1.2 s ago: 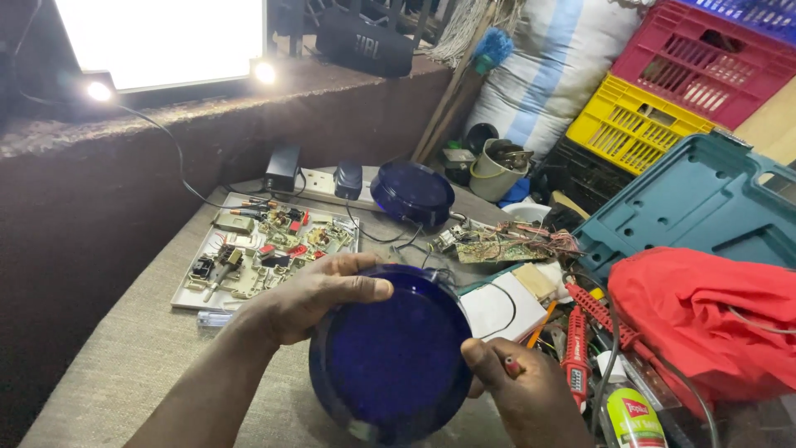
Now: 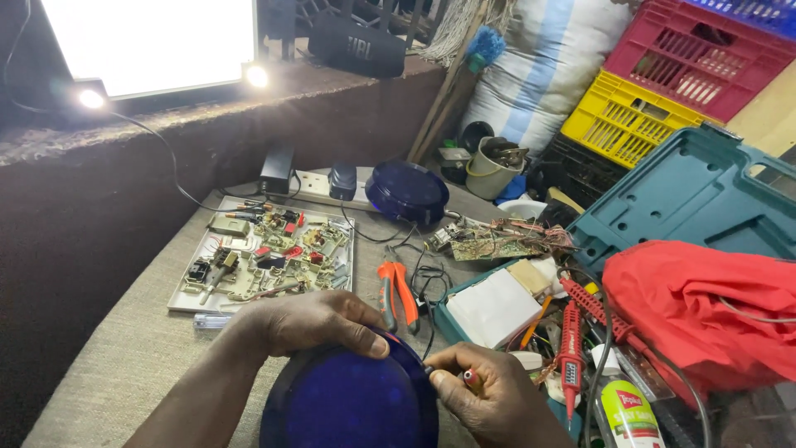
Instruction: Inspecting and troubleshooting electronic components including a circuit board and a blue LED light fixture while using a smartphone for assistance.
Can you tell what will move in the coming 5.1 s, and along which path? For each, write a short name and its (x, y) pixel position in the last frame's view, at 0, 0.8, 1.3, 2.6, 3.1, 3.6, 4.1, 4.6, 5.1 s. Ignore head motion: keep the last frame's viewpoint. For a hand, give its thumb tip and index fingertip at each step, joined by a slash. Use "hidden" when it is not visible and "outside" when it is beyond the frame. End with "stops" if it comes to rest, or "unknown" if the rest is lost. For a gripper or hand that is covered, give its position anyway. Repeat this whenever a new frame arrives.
round blue LED light fixture: (350, 406) (348, 400) (347, 401) (347, 404) (345, 404) (334, 405) (329, 405) (323, 403) (360, 352)
small red-handled screwdriver: (471, 378) (481, 372) (476, 374) (497, 371) (497, 366) (453, 377) (431, 372) (499, 357) hidden
thin black power cable: (429, 361) (430, 358) (427, 359) (446, 359) (444, 364) (439, 375) (422, 376) (430, 376) hidden
left hand: (385, 350)/(393, 360) (374, 339)/(393, 345) (378, 340)/(398, 344) (382, 340)/(377, 356) (376, 341)/(388, 352) (373, 344)/(373, 359) (371, 349)/(366, 364) (361, 339)/(361, 353) (348, 276)/(363, 280)
right hand: (437, 376)/(424, 374) (432, 366)/(419, 351) (433, 368)/(414, 359) (440, 378)/(431, 352) (442, 369)/(433, 345) (412, 378)/(400, 364) (427, 383)/(405, 369) (480, 352)/(454, 328) (413, 367)/(399, 330)

